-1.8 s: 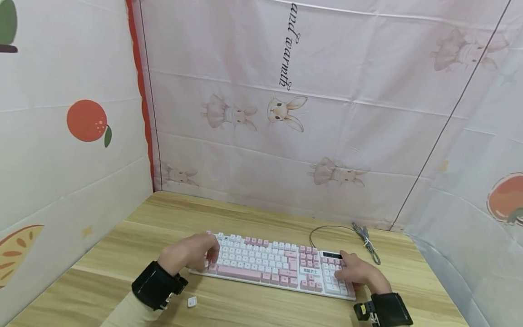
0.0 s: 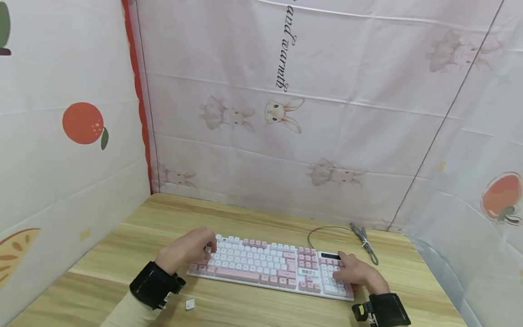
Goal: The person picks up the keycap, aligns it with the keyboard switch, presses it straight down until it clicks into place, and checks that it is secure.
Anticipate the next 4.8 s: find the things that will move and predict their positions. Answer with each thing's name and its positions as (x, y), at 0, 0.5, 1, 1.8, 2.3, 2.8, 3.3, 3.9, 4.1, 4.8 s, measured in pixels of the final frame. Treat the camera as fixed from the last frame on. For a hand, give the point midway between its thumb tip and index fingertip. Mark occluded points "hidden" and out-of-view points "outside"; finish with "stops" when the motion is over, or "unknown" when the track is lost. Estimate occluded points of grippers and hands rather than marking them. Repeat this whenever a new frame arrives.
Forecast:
white keycap: (208, 249) (213, 244) (217, 241) (222, 237) (225, 237) (226, 236) (226, 237) hidden hidden hidden
left hand: (209, 254) (214, 249) (216, 246) (221, 240) stops

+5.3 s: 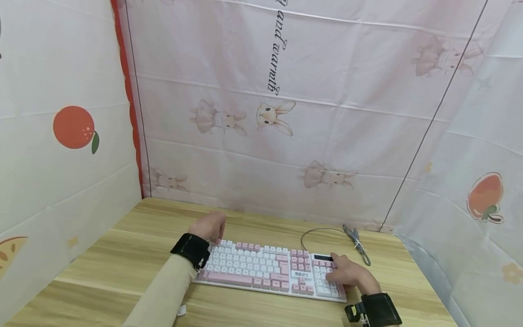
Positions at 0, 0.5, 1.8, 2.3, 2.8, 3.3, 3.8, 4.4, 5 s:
left hand: (215, 242) (215, 240) (213, 241) (214, 241) (215, 250) (216, 264) (211, 279) (193, 296) (185, 302)

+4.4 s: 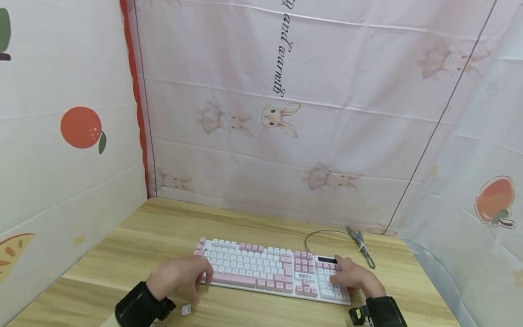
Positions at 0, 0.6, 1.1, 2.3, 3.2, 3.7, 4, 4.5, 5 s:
white keycap: (186, 310) hidden hidden (196, 290) (195, 271) (194, 265) (193, 261) (193, 257) (194, 249)
left hand: (197, 295) (190, 301) (192, 296) (188, 291) (193, 276) (195, 270) (196, 268) (195, 263) (197, 254)

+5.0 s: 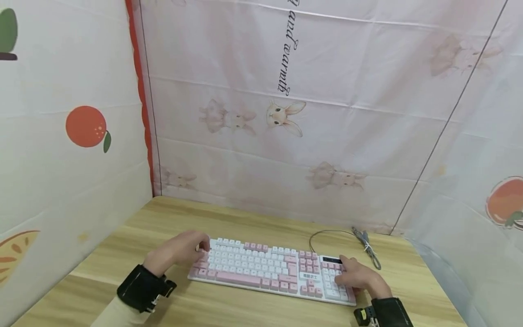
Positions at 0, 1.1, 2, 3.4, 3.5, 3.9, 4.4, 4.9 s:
left hand: (202, 253) (210, 244) stops

